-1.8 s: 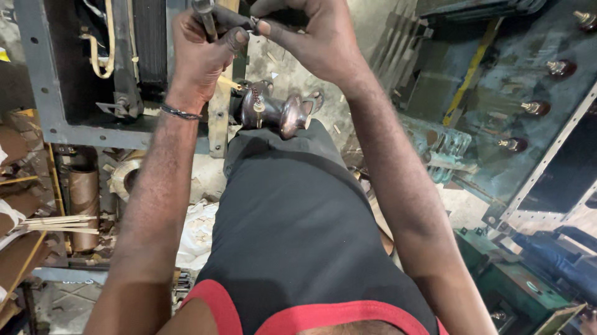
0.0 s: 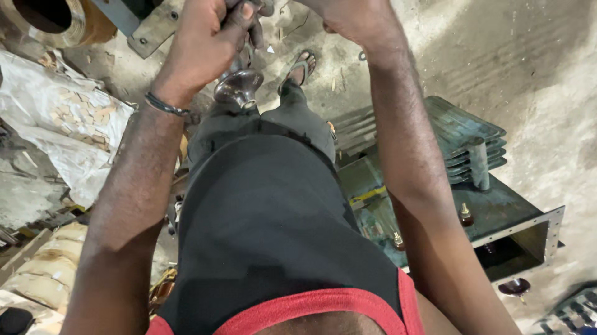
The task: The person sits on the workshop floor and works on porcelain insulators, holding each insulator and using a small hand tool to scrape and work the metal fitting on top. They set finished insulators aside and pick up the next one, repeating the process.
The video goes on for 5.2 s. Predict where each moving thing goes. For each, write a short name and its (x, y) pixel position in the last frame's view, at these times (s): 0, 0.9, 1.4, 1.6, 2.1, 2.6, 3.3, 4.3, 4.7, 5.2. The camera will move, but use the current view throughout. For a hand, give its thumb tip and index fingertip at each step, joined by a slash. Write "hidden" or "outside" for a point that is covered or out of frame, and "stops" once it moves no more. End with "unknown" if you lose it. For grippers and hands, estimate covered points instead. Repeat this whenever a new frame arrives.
dark metal fitting with bolt end: (254, 9) outside outside outside outside outside outside hidden hidden hidden
orange-handled pliers: hidden hidden hidden hidden hidden hidden hidden (407, 25) (381, 70) (344, 0)
slim metal spanner: hidden (241, 5) (242, 13) (257, 21) (267, 17) (279, 40) hidden hidden hidden hidden
left hand: (254, 9)/(264, 7) (260, 6)/outside (270, 9)/outside (292, 24)/(280, 11) (308, 16)/(282, 5) (312, 16)/(311, 19) (304, 10)/outside (287, 3)/(277, 18) (280, 18)/(280, 31) (285, 9)/(277, 22)

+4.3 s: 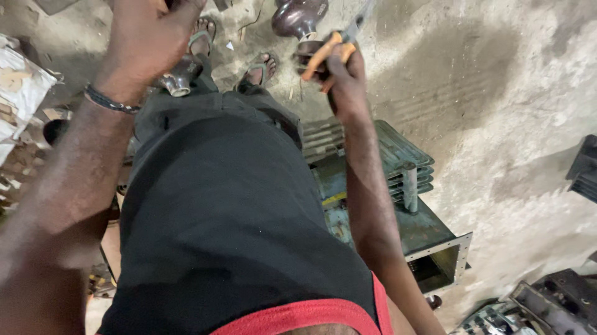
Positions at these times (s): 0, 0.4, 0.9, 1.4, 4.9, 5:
orange-handled pliers: (338, 47) (316, 87) (273, 6) (286, 17) (263, 40) (269, 36)
left hand: outside/(193, 7) (193, 7)/(195, 21) outside/(189, 10) (204, 5)/(204, 30) unknown
right hand: (331, 48)/(325, 37) (306, 88)/(302, 93) (260, 15)/(261, 7) (262, 21)/(268, 16) (246, 36)/(259, 35) (259, 32)/(274, 32)

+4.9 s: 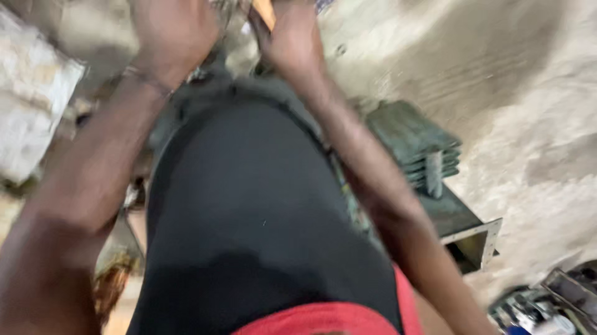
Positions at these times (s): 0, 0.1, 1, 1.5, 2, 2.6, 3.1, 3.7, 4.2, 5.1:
orange-handled pliers: (262, 9) (269, 4) (340, 160) hidden hidden hidden hidden hidden hidden hidden
right hand: (244, 6)/(259, 5) (257, 0)/outside (349, 161)/(355, 150) (303, 126)/(327, 121) outside outside outside outside outside outside

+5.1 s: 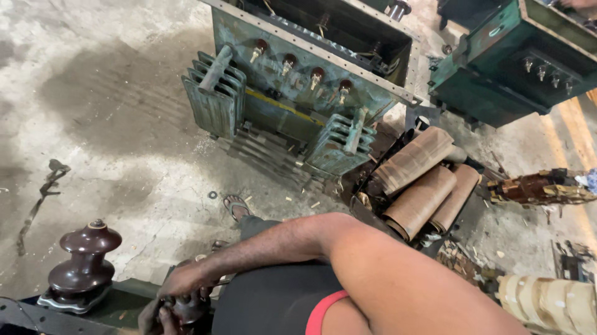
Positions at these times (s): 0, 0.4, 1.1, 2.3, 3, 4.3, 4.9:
right hand: (157, 298)/(169, 304) (157, 303)/(158, 298) (155, 299)/(174, 298) (151, 299)/(158, 297) (147, 303)/(163, 301) (146, 308)/(157, 306) (148, 307)/(156, 308)

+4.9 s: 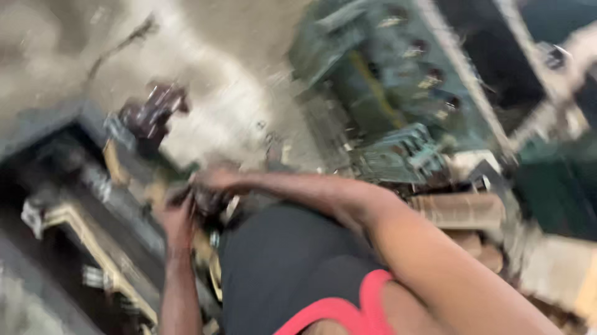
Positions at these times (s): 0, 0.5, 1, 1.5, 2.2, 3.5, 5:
dark metal fitting with bolt end: (187, 194) (174, 197) (170, 200) (169, 203) (168, 199) (176, 198) (169, 147)
left hand: (194, 183)/(189, 175) (184, 183)/(178, 178) (179, 184)/(171, 181) (176, 185)/(169, 182) (175, 183)/(169, 180) (185, 193)/(177, 189) (177, 143)/(170, 139)
right hand: (183, 184)/(187, 188) (179, 178)/(187, 192) (169, 183)/(180, 194) (171, 184)/(180, 194) (166, 184)/(178, 198) (164, 191)/(181, 190) (288, 148)/(291, 147)

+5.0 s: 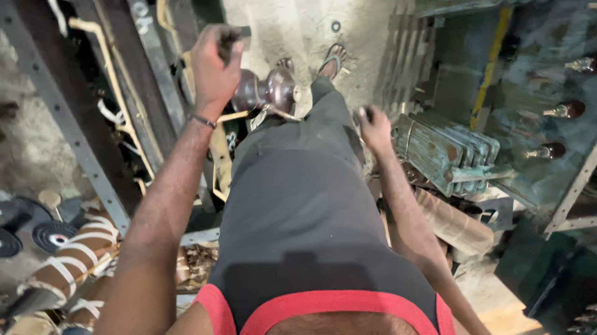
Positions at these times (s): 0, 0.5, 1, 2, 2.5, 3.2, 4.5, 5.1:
dark metal fitting with bolt end: (233, 37) outside outside (361, 91) (350, 109) (342, 115) (326, 111) (344, 129)
orange-handled pliers: hidden hidden hidden (414, 155) (430, 153) (398, 135) (349, 133) (384, 131)
left hand: (244, 38)/(238, 27) outside outside (365, 103)/(372, 81) (345, 112)/(355, 98) (328, 121)/(341, 106) (321, 112)/(315, 104) (316, 129)/(330, 124)
right hand: (355, 102)/(358, 101) (366, 168)/(364, 154) (372, 163)/(380, 146) (416, 151)/(414, 143) (411, 146)/(437, 131) (397, 127)/(411, 117) (350, 145)/(359, 124) (357, 130)/(362, 122)

